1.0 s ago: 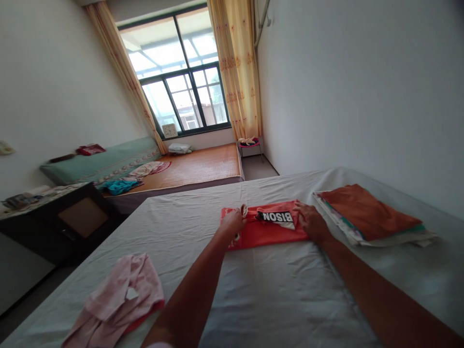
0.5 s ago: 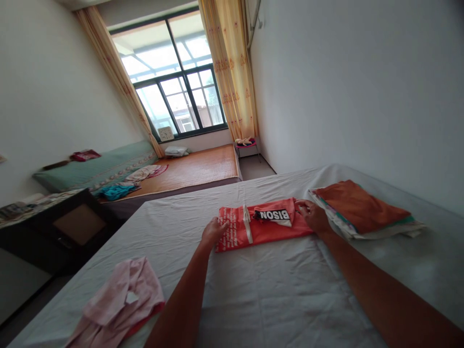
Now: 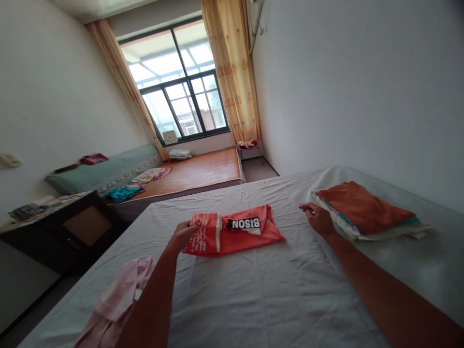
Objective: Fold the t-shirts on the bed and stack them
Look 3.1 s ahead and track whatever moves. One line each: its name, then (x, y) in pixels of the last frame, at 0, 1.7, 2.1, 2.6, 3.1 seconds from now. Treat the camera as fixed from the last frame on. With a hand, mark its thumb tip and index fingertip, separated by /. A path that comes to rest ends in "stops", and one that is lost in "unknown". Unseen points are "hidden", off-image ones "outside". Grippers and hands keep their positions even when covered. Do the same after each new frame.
red t-shirt with white print: (232, 232) (243, 227) (243, 229) (244, 230) (238, 230)
left hand: (202, 228)/(202, 227) (242, 226)/(242, 216) (238, 225)/(234, 217) stops
right hand: (307, 210)/(300, 207) (241, 224)/(240, 216) (257, 213)/(257, 207) (261, 225)/(265, 221) (256, 228)/(255, 221)

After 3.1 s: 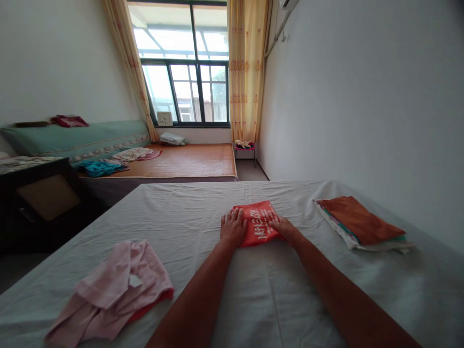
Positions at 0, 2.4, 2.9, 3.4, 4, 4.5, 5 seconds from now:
red t-shirt with white print: (256, 223) hidden (360, 218) stops
pink t-shirt with red collar: (117, 288) (117, 288) (139, 293) (253, 204) (270, 230) (264, 233) (253, 237)
left hand: (246, 221)/(243, 211) (195, 251)/(200, 244) (165, 248)/(163, 247) (240, 171)/(237, 172) (210, 188)/(205, 182) (232, 234)/(233, 220) (210, 233)/(211, 235)

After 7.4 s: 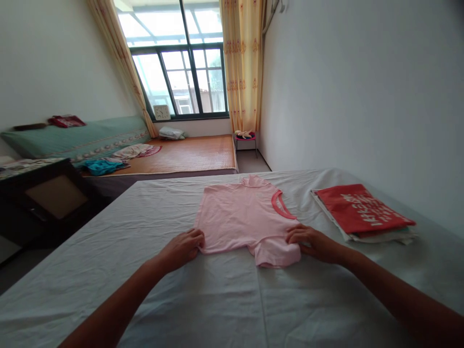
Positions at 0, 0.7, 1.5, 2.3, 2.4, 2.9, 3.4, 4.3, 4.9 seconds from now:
pink t-shirt with red collar: (245, 218) (243, 203) (243, 205) (241, 204) (241, 204) (241, 204) (240, 206) stops
left hand: (193, 252)/(202, 252) (204, 206)/(202, 201) (204, 210)/(206, 204) (206, 207)/(209, 202) (215, 209)/(219, 202) (225, 219)/(224, 209) (216, 216)/(213, 206) stops
right hand: (296, 248)/(289, 250) (280, 198)/(283, 199) (281, 202)/(280, 202) (271, 192)/(268, 187) (265, 199)/(260, 193) (268, 214)/(271, 203) (272, 214)/(275, 203) (279, 216)/(282, 207) (281, 216)/(283, 207)

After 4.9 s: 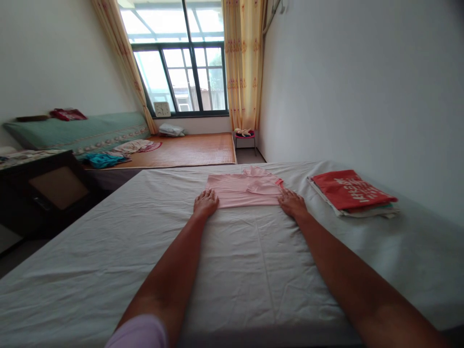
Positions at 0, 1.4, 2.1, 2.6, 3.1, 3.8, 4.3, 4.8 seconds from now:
left hand: (217, 197)/(214, 190) (250, 183)/(247, 184) (247, 187)/(251, 185) (251, 186)/(256, 186) (251, 188)/(255, 190) (221, 178)/(223, 175) (215, 187)/(216, 182) (205, 199)/(210, 200)
right hand: (280, 197)/(281, 190) (271, 181)/(271, 178) (276, 182)/(274, 182) (273, 181)/(268, 183) (278, 182)/(278, 180) (272, 174)/(272, 171) (270, 178)/(269, 175) (290, 192)/(282, 192)

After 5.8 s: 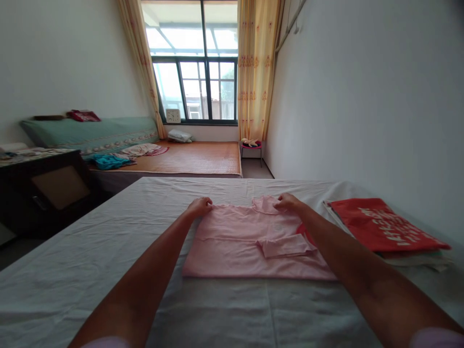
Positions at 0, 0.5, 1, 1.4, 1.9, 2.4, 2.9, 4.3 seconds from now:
pink t-shirt with red collar: (252, 242) (256, 246) stops
left hand: (211, 207)/(212, 205) (203, 223)/(208, 223) (205, 234)/(218, 230) (276, 250)/(277, 232) (258, 227)/(260, 215) (262, 232)/(261, 216) (253, 229)/(256, 207) (259, 225)/(262, 215)
right hand: (274, 207)/(277, 205) (294, 225)/(290, 226) (299, 249)/(290, 242) (297, 227)/(295, 233) (297, 226)/(293, 219) (296, 228)/(298, 225) (307, 224)/(304, 221) (294, 223)/(291, 220)

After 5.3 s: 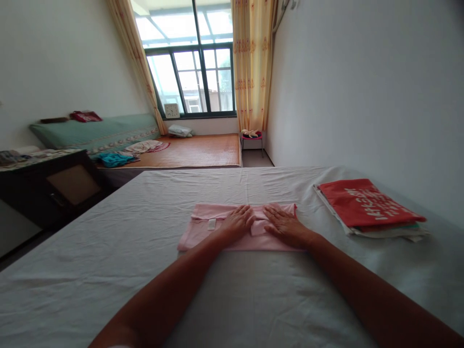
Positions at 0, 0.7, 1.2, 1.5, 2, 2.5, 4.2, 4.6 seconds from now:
pink t-shirt with red collar: (245, 228) (245, 228) (260, 228) (270, 228) (283, 228) (275, 225) (315, 177) (363, 195)
left hand: (254, 220)/(254, 212) (198, 215)/(194, 210) unknown
right hand: (266, 228)/(263, 212) (279, 215)/(272, 207) (308, 197)/(301, 195) (309, 199)/(302, 195) (315, 193)/(308, 190) (261, 230)/(261, 212) (338, 174)/(339, 169) (406, 201)/(425, 194)

